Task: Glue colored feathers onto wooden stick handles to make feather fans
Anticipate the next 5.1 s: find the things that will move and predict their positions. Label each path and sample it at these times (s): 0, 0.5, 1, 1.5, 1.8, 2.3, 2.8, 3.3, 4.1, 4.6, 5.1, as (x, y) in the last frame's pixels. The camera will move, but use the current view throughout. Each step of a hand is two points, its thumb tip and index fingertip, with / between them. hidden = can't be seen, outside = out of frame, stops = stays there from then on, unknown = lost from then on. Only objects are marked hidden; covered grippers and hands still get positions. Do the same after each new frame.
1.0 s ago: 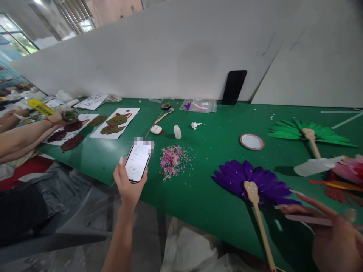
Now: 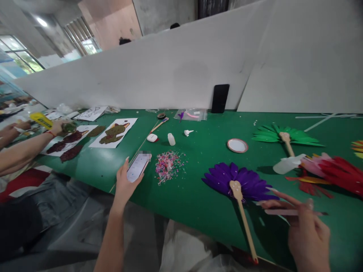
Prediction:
smartphone in pink case: (138, 167) (137, 167) (141, 167) (162, 155) stops
pink tweezers: (289, 212) (288, 214) (321, 230) (291, 238) (274, 231) (262, 232) (249, 227) (223, 197) (215, 179) (211, 177) (211, 177)
left hand: (143, 174)/(126, 159) (149, 160)/(139, 150) (150, 155)/(141, 145) (259, 219)/(247, 203) (264, 215)/(245, 202) (257, 218)/(244, 203) (255, 221)/(246, 206) (231, 188)/(231, 187) (224, 173)/(221, 170) (219, 171)/(216, 168) (218, 171)/(216, 169)
right hand: (304, 201)/(276, 195) (304, 202)/(270, 193) (347, 216)/(294, 199) (302, 223)/(259, 204) (323, 237)/(281, 215) (307, 244)/(285, 240) (293, 250)/(274, 244) (324, 240)/(312, 238) outside/(351, 232) (339, 219)/(329, 223) (326, 210)/(317, 216)

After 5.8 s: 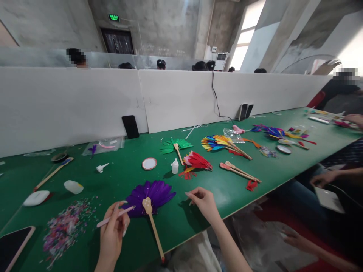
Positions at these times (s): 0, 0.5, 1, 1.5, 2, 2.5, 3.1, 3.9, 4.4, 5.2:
pink tweezers: (116, 216) (116, 215) (118, 214) (118, 215) (118, 215) (116, 216) (109, 217) (147, 155) (149, 156) (152, 165)
left hand: (119, 207)/(123, 203) (119, 206)/(124, 203) (121, 205)/(126, 203) (120, 206)/(125, 204) (119, 206)/(125, 204) (118, 207)/(124, 205) (116, 203)/(118, 205) (153, 154)/(153, 153) (154, 155)/(155, 154) (158, 157)/(160, 156)
right hand: (187, 192)/(190, 197) (187, 189)/(190, 195) (183, 190)/(188, 195) (183, 184)/(183, 191) (182, 181)/(182, 189) (160, 184)/(167, 188) (104, 191)/(106, 186) (173, 183)/(177, 190) (175, 181)/(176, 189) (164, 180)/(166, 177)

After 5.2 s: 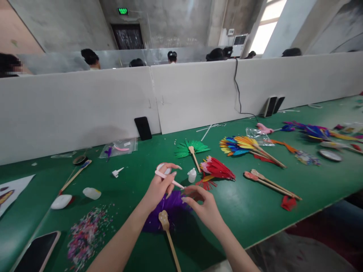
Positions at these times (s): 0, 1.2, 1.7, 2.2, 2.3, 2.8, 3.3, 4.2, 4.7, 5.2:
pink tweezers: (170, 180) (153, 195) (152, 195) (137, 214) (136, 231) (138, 256) (139, 266) (131, 262) (132, 225) (129, 220)
left hand: (175, 171)/(178, 168) (159, 186)/(166, 180) (159, 185)/(163, 190) (142, 209)/(149, 218) (141, 234)/(153, 229) (148, 269)/(157, 237) (151, 261)/(158, 240) (142, 260)/(151, 242) (134, 213)/(143, 236) (132, 207)/(137, 235)
right hand: (184, 197)/(184, 193) (170, 209)/(169, 214) (169, 211)/(168, 215) (181, 203)/(178, 226) (181, 202)/(178, 228) (174, 209)/(175, 239) (171, 210)/(175, 240) (174, 208)/(177, 237) (176, 207)/(178, 233) (171, 208)/(170, 237)

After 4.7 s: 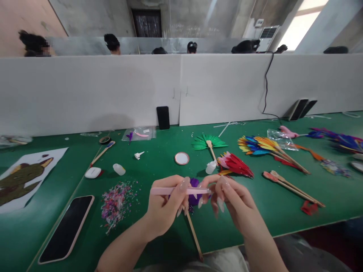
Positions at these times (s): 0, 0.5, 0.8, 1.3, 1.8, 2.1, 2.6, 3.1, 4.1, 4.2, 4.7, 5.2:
pink tweezers: (180, 191) (179, 187) (181, 200) (192, 225) (193, 225) (189, 228) (184, 231) (177, 222) (181, 221) stops
left hand: (184, 181)/(190, 202) (184, 177)/(185, 200) (193, 200)/(194, 202) (207, 226)/(202, 210) (205, 220)/(204, 210) (201, 225)/(201, 215) (193, 227)/(197, 222) (188, 217)/(193, 213) (191, 214)/(192, 204) (191, 215)/(191, 205) (190, 216)/(191, 206) (194, 216)/(191, 207)
right hand: (221, 182)/(221, 205) (215, 183)/(214, 207) (213, 182)/(213, 209) (210, 179)/(206, 200) (209, 179)/(206, 200) (210, 180)/(205, 199) (211, 181)/(203, 201) (217, 177)/(207, 188) (213, 184)/(201, 185) (213, 184)/(201, 185) (213, 187)/(200, 187) (211, 187)/(201, 183)

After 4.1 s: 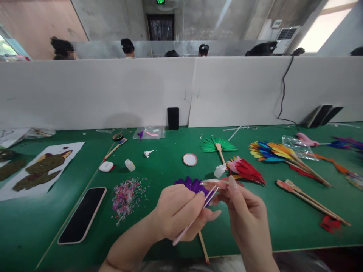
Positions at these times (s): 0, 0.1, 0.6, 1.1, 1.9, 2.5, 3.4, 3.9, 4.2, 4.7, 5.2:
pink tweezers: (196, 215) (196, 215) (195, 216) (196, 217) (196, 216) (196, 216) (193, 216) (189, 217) (186, 213) (179, 218) (156, 229)
left hand: (206, 210)/(206, 201) (206, 210)/(205, 202) (205, 211)/(205, 203) (209, 212)/(205, 203) (207, 210)/(204, 202) (206, 208)/(204, 202) (203, 207)/(203, 204) (198, 206)/(199, 203) (193, 204)/(197, 204) (187, 208)/(190, 203) (162, 218)/(169, 213)
right hand: (227, 185)/(214, 184) (226, 185)/(214, 184) (226, 187)/(213, 186) (224, 187)/(213, 183) (225, 188)/(214, 183) (223, 188)/(212, 183) (223, 189)/(212, 184) (224, 190)/(213, 184) (221, 188)/(210, 182) (210, 187)/(199, 182) (190, 191)/(180, 187)

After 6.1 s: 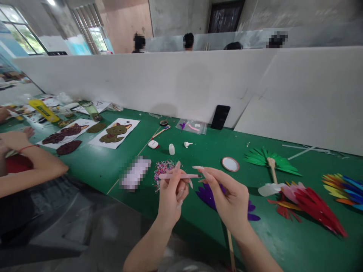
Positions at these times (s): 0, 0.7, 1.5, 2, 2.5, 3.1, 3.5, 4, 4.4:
pink tweezers: (180, 176) (170, 171) (171, 181) (193, 195) (223, 195) (262, 199) (259, 196) (245, 195) (246, 200)
left hand: (182, 168)/(186, 180) (167, 163)/(175, 181) (180, 176)/(182, 180) (201, 193)/(208, 191) (228, 186)/(229, 202) (264, 185)/(261, 202) (265, 186)/(263, 202) (248, 182)/(252, 202) (250, 187)/(252, 209)
right hand: (206, 176)/(199, 172) (204, 159)/(199, 165) (191, 161)/(188, 178) (212, 172)/(211, 192) (266, 194)/(254, 191) (296, 219)/(296, 218) (285, 220)/(290, 216) (272, 210)/(275, 217) (277, 223)/(286, 228)

